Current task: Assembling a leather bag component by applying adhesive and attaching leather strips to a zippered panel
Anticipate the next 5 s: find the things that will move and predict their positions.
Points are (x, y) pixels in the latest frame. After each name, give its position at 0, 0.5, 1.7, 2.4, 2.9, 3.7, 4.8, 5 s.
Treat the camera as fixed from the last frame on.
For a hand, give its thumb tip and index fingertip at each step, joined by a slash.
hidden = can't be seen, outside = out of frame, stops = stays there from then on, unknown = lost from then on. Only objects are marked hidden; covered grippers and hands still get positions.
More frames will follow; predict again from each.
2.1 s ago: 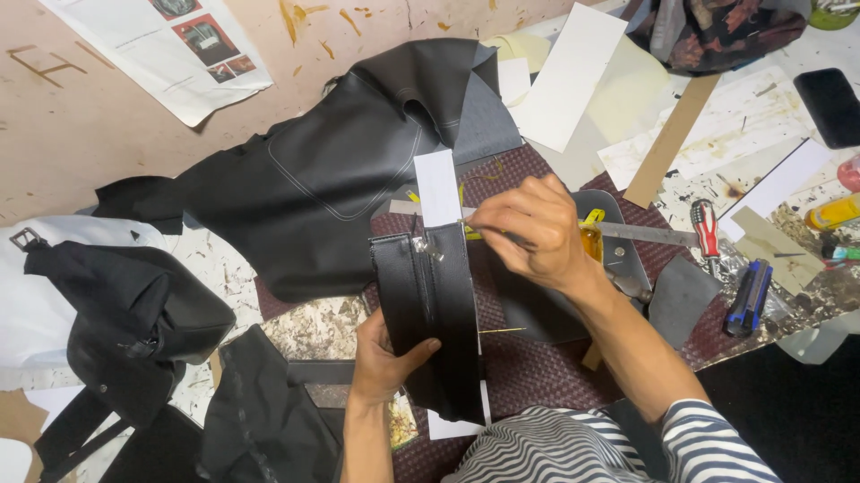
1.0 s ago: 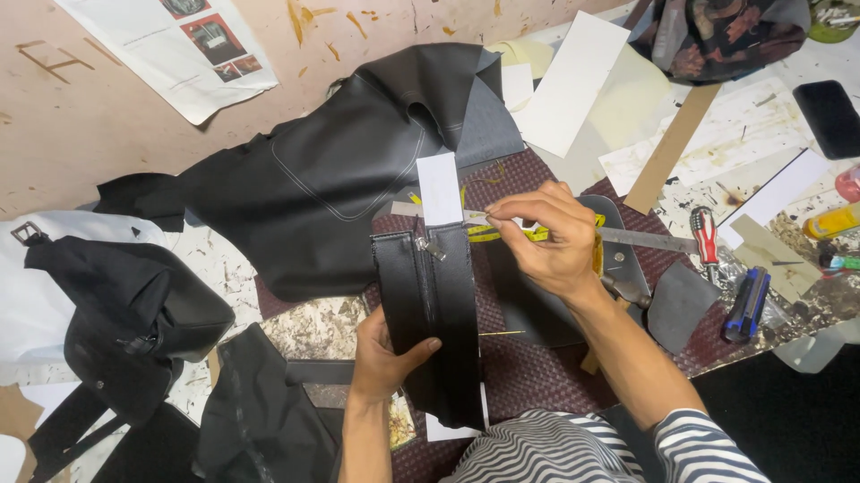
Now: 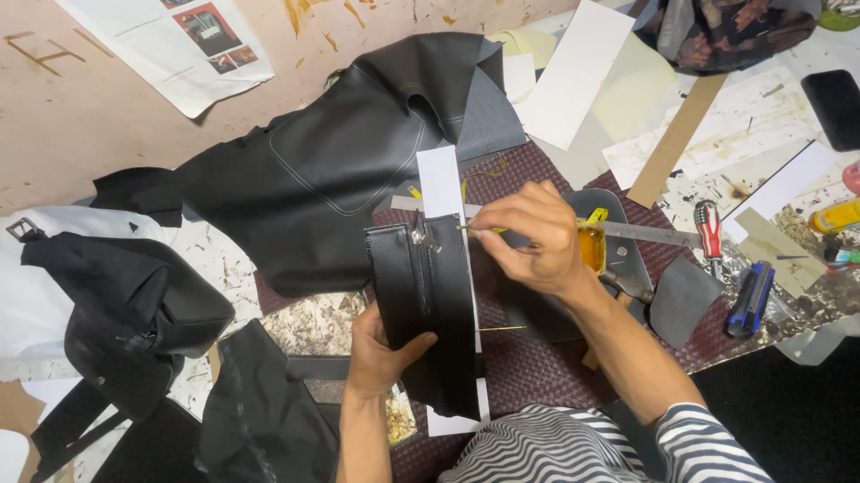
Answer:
black leather zippered panel: (426, 313) (411, 305) (417, 307) (414, 301) (418, 300) (401, 290) (411, 284) (420, 283)
small glue applicator stick: (469, 228) (552, 193) (454, 247) (476, 261) (456, 252) (576, 249) (567, 270) (496, 273)
left hand: (441, 337)/(420, 304) (427, 324)/(404, 298) (435, 325)/(411, 297) (433, 319)/(408, 293) (435, 317)/(410, 289) (405, 299)/(386, 275) (426, 303)/(396, 269) (436, 314)/(407, 275)
right hand: (473, 226)/(473, 231) (553, 191)/(561, 190) (460, 246)/(460, 252) (483, 261)/(482, 267) (461, 249)/(462, 250) (583, 250)/(578, 246) (574, 274)/(579, 266) (499, 271)/(503, 268)

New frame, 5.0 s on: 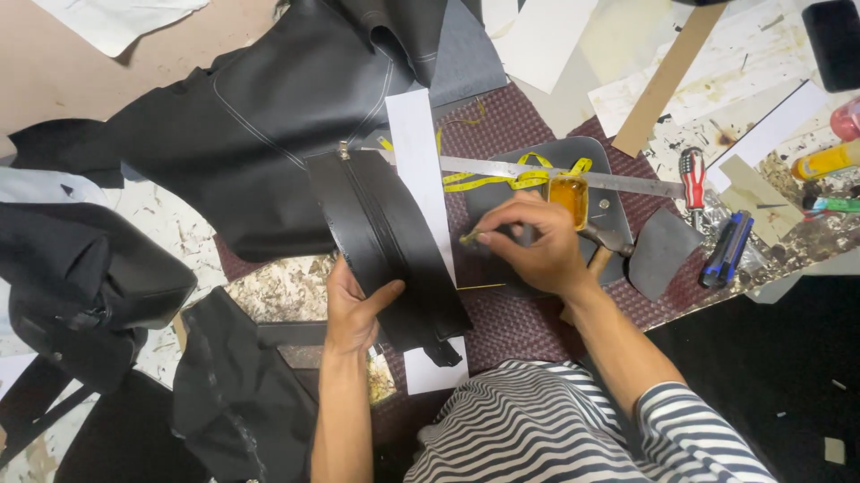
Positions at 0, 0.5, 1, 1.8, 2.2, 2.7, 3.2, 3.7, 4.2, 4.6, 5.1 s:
black leather zippered panel: (388, 250) (383, 251) (368, 241) (358, 244) (362, 242) (361, 246) (364, 246) (344, 244) (332, 234) (326, 236) (322, 234)
small glue applicator stick: (470, 237) (441, 255) (456, 285) (453, 293) (438, 266) (435, 272) (428, 266) (425, 280) (431, 278) (437, 291) (435, 297)
left hand: (407, 282)/(373, 240) (403, 282)/(370, 241) (388, 262)/(354, 223) (379, 257)/(344, 221) (382, 259)/(348, 223) (384, 267)/(350, 229) (386, 271)/(354, 235) (365, 261)/(333, 224) (353, 251)/(313, 214) (342, 248)/(304, 214) (344, 251)/(303, 215)
right hand: (473, 235)/(478, 232) (442, 251)/(446, 253) (464, 276)/(466, 290) (459, 287)/(462, 291) (445, 260)/(446, 266) (436, 265)/(439, 274) (429, 262)/(434, 269) (432, 276)/(437, 282) (439, 273)/(439, 281) (445, 287)/(442, 296) (449, 288)/(446, 300)

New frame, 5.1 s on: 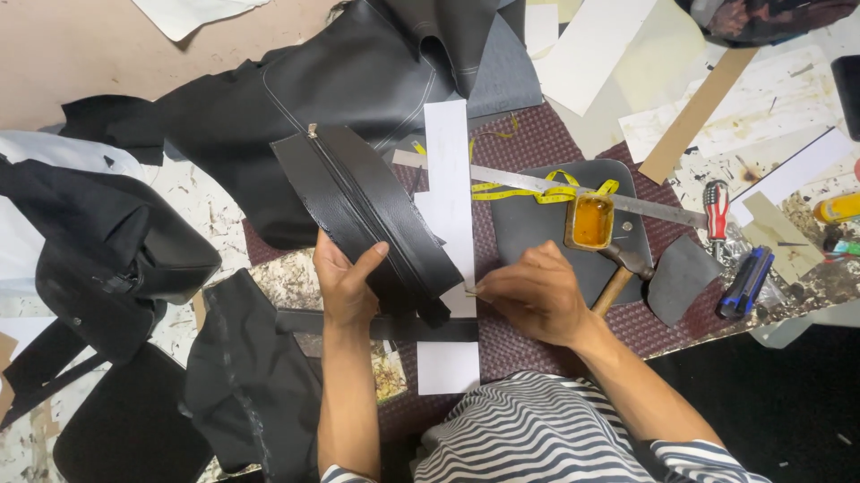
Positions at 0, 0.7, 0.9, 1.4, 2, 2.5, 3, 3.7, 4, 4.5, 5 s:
black leather zippered panel: (367, 221) (363, 221) (359, 220) (383, 230) (414, 236) (416, 236) (413, 237) (398, 241) (396, 263) (377, 314) (322, 327)
small glue applicator stick: (472, 291) (587, 216) (583, 228) (610, 249) (475, 238) (475, 248) (476, 273) (483, 305) (583, 289) (494, 362) (430, 403)
left hand: (387, 239)/(351, 201) (389, 241)/(360, 218) (391, 252)/(360, 228) (412, 259)/(378, 230) (445, 266)/(417, 237) (446, 268)/(420, 239) (441, 269)/(420, 240) (424, 265)/(393, 227) (413, 279)/(377, 238) (403, 319)/(358, 293) (335, 330)/(293, 313)
right hand: (486, 285)/(482, 295) (589, 216)/(590, 212) (589, 231)/(587, 226) (611, 251)/(613, 255) (480, 237)/(485, 240) (482, 247)/(485, 251) (481, 274)/(484, 279) (489, 306)/(492, 309) (589, 292)/(596, 293) (497, 355)/(502, 352) (431, 399)/(440, 391)

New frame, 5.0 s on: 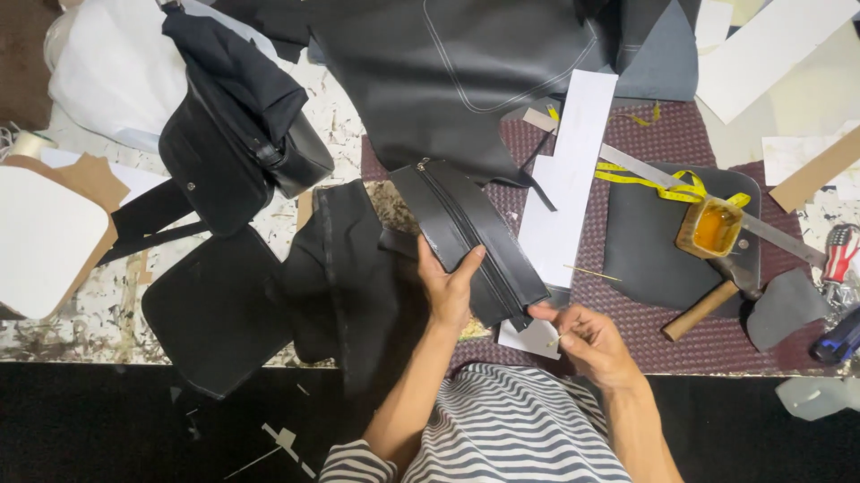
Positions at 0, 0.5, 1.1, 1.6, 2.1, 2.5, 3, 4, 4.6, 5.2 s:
black leather zippered panel: (470, 241) (460, 247) (465, 249) (444, 266) (436, 273) (445, 234) (458, 220) (462, 224) (467, 216) (495, 251)
small glue applicator stick: (555, 341) (517, 340) (531, 311) (525, 335) (504, 319) (512, 258) (516, 241) (531, 246) (524, 239) (549, 296)
left hand: (489, 246)/(448, 220) (458, 255)/(439, 226) (388, 256)/(410, 238) (327, 242)/(370, 227) (364, 258)/(367, 246) (380, 225)/(378, 215) (397, 204)/(397, 198) (403, 263)/(395, 248) (393, 234)/(381, 225) (414, 247)/(396, 210)
right hand: (560, 336)/(565, 333) (519, 341)/(524, 343) (538, 319)/(541, 313) (529, 337)/(531, 333) (508, 323)/(509, 318) (516, 258)/(518, 255) (517, 239)/(517, 236) (536, 246)/(538, 243) (526, 238)/(527, 234) (553, 297)/(554, 294)

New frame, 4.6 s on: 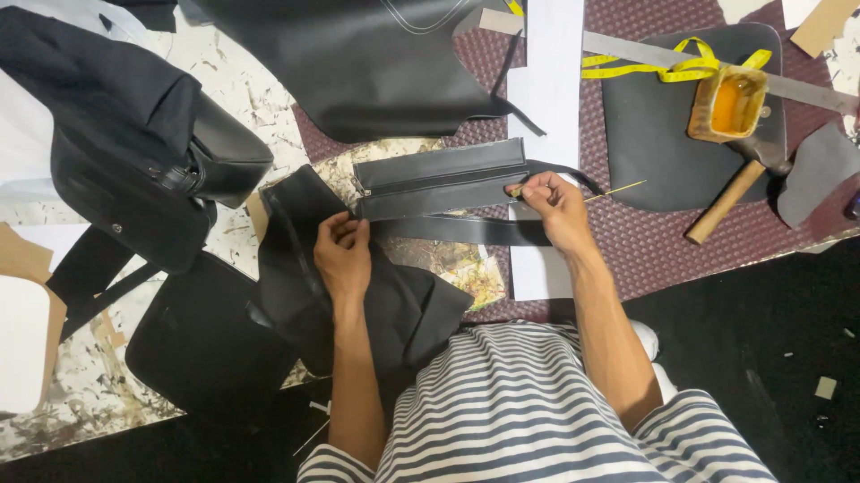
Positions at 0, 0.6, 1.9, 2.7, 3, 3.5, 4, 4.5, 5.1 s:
black leather zippered panel: (442, 180) (486, 216) (472, 247) stops
small glue applicator stick: (516, 190) (560, 252) (539, 291) (546, 284) stops
left hand: (364, 224)/(347, 216) (392, 235)/(358, 197) (394, 262)/(368, 225) (398, 268)/(370, 232) (402, 268)/(374, 232) stops
right hand: (518, 189)/(519, 184) (565, 252)/(565, 248) (542, 290)/(543, 285) (553, 285)/(553, 280) stops

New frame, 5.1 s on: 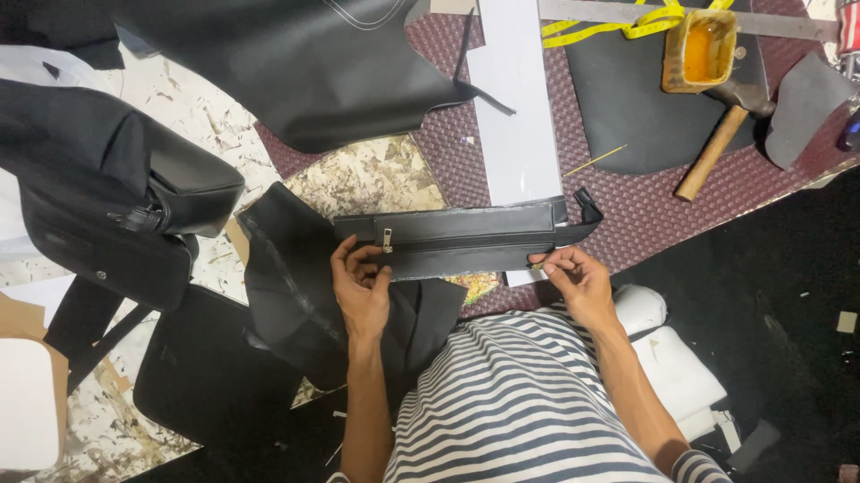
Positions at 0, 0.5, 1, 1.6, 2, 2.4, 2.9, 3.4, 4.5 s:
black leather zippered panel: (456, 243) (455, 243) (457, 246) (486, 218) (462, 213) (430, 200) (370, 211) (481, 253) (426, 175)
small glue applicator stick: (537, 266) (538, 264) (545, 274) (580, 255) (559, 262) (533, 260) (535, 232) (539, 345) (525, 311)
left hand: (388, 272)/(353, 240) (387, 271)/(353, 239) (392, 277)/(358, 244) (364, 245)/(335, 203) (272, 241)/(328, 182) (367, 230)/(352, 216) (390, 221)/(350, 210) (446, 246)/(473, 229) (422, 168)/(400, 124)
right hand: (545, 265)/(545, 262) (545, 263)/(546, 260) (551, 268)/(552, 264) (583, 257)/(589, 258) (565, 264)/(570, 266) (541, 262)/(544, 264) (549, 229)/(549, 226) (571, 363)/(563, 359) (538, 321)/(541, 322)

